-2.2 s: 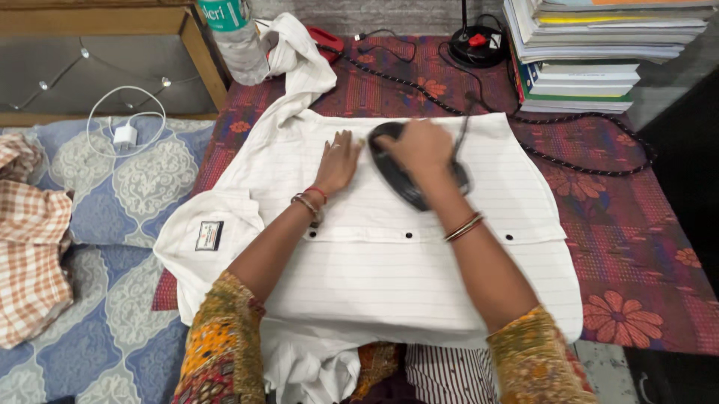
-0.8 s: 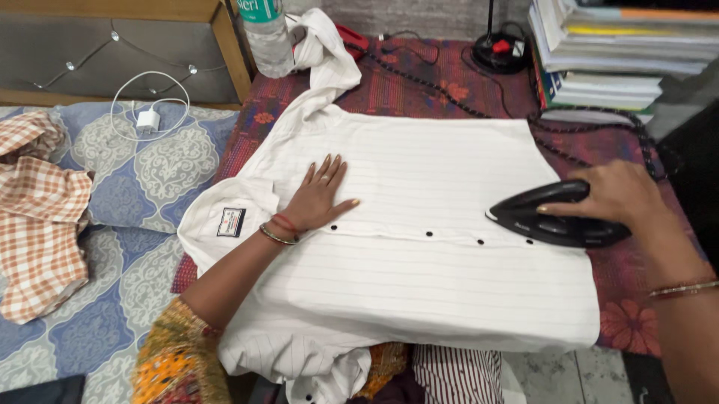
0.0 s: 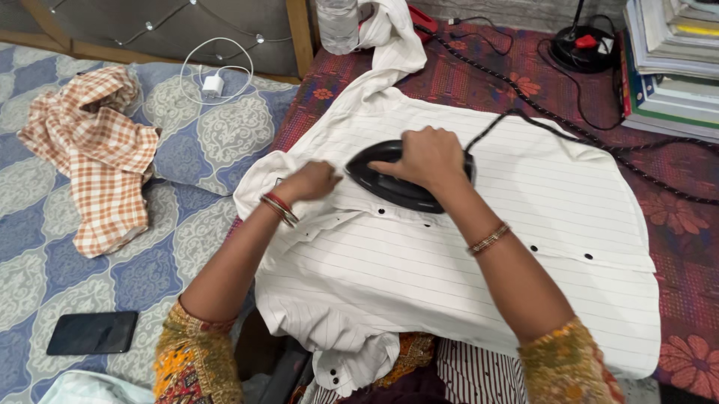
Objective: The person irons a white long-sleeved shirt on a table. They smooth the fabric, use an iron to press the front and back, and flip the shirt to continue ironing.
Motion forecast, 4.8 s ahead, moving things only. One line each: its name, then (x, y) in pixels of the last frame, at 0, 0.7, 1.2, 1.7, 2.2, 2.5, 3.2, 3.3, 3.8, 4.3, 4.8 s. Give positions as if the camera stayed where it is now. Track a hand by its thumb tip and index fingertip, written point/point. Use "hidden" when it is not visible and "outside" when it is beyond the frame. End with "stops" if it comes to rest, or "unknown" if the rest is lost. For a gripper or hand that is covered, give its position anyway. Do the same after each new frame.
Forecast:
black clothes iron: (409, 180) (416, 185) (358, 168) (349, 163) (373, 176) (398, 186) (436, 124) (431, 123) (358, 134) (343, 161) (456, 179)
white pinstriped long-sleeved shirt: (438, 230) (443, 232) (433, 219) (433, 219) (435, 220) (437, 223) (434, 209) (433, 209) (441, 213) (434, 220) (438, 219)
left hand: (342, 179)/(329, 176) (319, 130)/(313, 124) (248, 109)/(231, 92) (242, 100)/(226, 87) (347, 102)/(324, 110) (350, 120)/(330, 100) (318, 91)/(313, 90) (318, 89)/(314, 87) (319, 88)/(313, 88) (313, 98)/(304, 101) (299, 163)/(294, 167)
right hand: (371, 171)/(415, 157) (383, 183)/(426, 166) (318, 165)/(355, 146) (310, 158)/(347, 144) (334, 171)/(373, 156) (364, 184)/(407, 165) (404, 118)/(446, 101) (403, 118)/(445, 101) (319, 123)/(356, 107) (305, 149)/(339, 132) (424, 179)/(467, 161)

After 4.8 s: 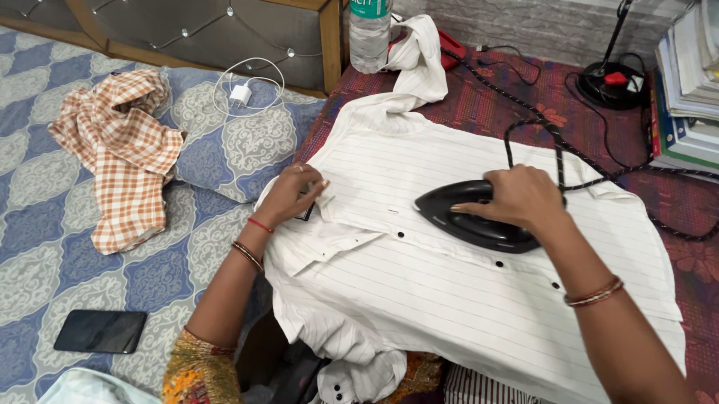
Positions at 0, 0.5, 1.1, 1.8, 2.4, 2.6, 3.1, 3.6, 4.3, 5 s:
black clothes iron: (483, 218) (372, 197) (362, 183) (527, 189) (448, 209) (448, 192) (425, 214) (574, 260) (466, 175) (547, 242)
left hand: (324, 185)/(318, 188) (312, 176)/(306, 182) (313, 176)/(306, 178) (315, 183)/(317, 168) (314, 181)/(317, 173) (314, 180)/(317, 173) (313, 178)/(315, 180) (316, 180)/(314, 180) (417, 151)/(405, 129) (425, 185)/(403, 141)
right hand: (451, 215)/(495, 201) (336, 188)/(373, 173) (326, 174)/(361, 155) (489, 167)/(542, 175) (408, 185)/(452, 185) (408, 171)/(451, 173) (392, 203)/(434, 190) (543, 256)/(586, 237) (434, 149)/(474, 141) (519, 233)/(558, 220)

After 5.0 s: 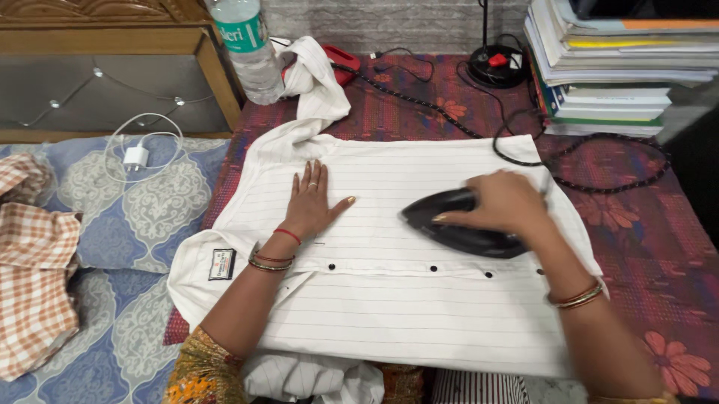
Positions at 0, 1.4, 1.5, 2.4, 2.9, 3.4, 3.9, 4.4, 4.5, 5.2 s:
black clothes iron: (470, 224) (436, 173) (487, 160) (645, 229) outside outside stops
white pinstriped long-sleeved shirt: (388, 258) (388, 258) (388, 258) (388, 258) (388, 258) (388, 258) (406, 246) (429, 279) (425, 258) (513, 100)
left hand: (353, 199)/(321, 163) (344, 195)/(329, 173) (345, 196)/(329, 174) (353, 204)/(331, 172) (356, 200)/(334, 170) (427, 192)/(407, 146) (468, 143)/(463, 117) (395, 29)/(403, 44) (355, 10)/(366, 25) outside
right hand: (442, 224)/(476, 200) (394, 152)/(425, 135) (441, 138)/(476, 121) (610, 188)/(665, 191) outside outside (535, 358)/(548, 338) outside/(620, 351) (673, 368)/(662, 290) (628, 32)/(635, 31)

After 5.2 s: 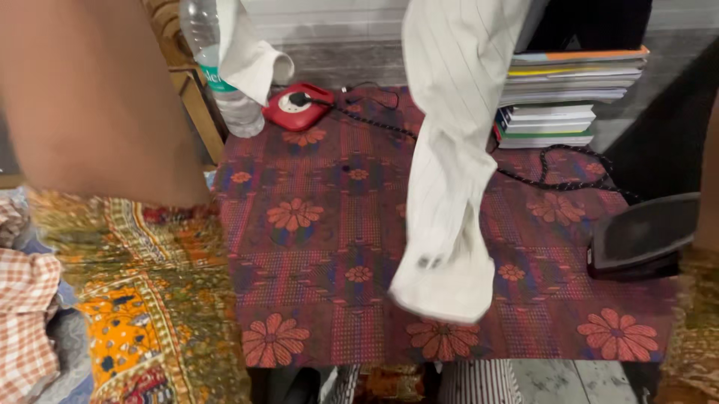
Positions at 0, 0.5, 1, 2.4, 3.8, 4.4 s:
white pinstriped long-sleeved shirt: (455, 123) (350, 203) (356, 220) (375, 204) (371, 182) (377, 198)
left hand: (193, 15)/(212, 16) (214, 200)/(226, 197) (240, 193)/(250, 198) (322, 107)/(320, 84) (237, 206)/(239, 207) (338, 259)/(350, 261)
right hand: (539, 68)/(546, 66) (465, 287)/(446, 264) (482, 192)/(487, 191) (456, 129)/(472, 128) (476, 249)/(499, 215) (474, 273)/(472, 261)

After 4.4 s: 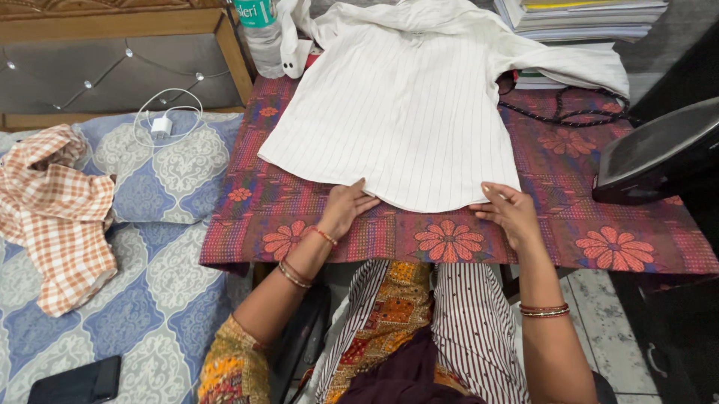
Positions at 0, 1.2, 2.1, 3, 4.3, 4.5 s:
black clothes iron: (661, 155) (661, 155) (661, 155) (661, 155) (458, 126) (478, 136)
left hand: (359, 179)/(369, 185) (307, 99)/(296, 98) (374, 100)/(372, 76) (402, 137)/(388, 109) (568, 265)/(571, 229) (530, 282)/(540, 258)
right hand: (484, 190)/(483, 183) (506, 110)/(508, 96) (441, 114)/(446, 96) outside (446, 95)/(463, 82) (471, 105)/(482, 94)

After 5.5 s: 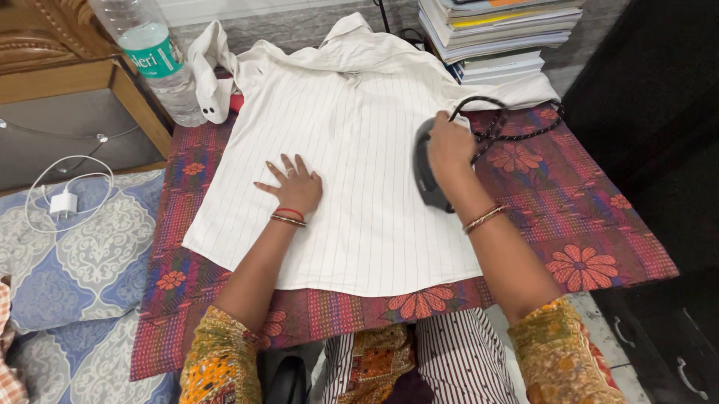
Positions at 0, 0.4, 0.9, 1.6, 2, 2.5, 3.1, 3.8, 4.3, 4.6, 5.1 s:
black clothes iron: (440, 164) (427, 158) (479, 228) (421, 256) (336, 259) (337, 273) (248, 220) (230, 220) (273, 196) (283, 138) (249, 157)
left hand: (316, 175)/(296, 155) (314, 173)/(293, 154) (281, 180)/(248, 165) (223, 199)/(200, 212) (229, 199)/(200, 210) (230, 200)/(203, 211) (183, 182)/(177, 189) (127, 162)/(172, 173) (214, 165)/(225, 163) (249, 178)/(238, 164) (205, 198)/(182, 191)
right hand: (428, 132)/(439, 122) (414, 127)/(429, 115) (460, 188)/(486, 175) (393, 243)/(432, 224) (310, 255)/(347, 228) (305, 262)/(345, 237) (208, 202)/(235, 183) (189, 212)/(207, 187) (242, 176)/(267, 155) (256, 119)/(278, 105) (234, 157)/(237, 132)

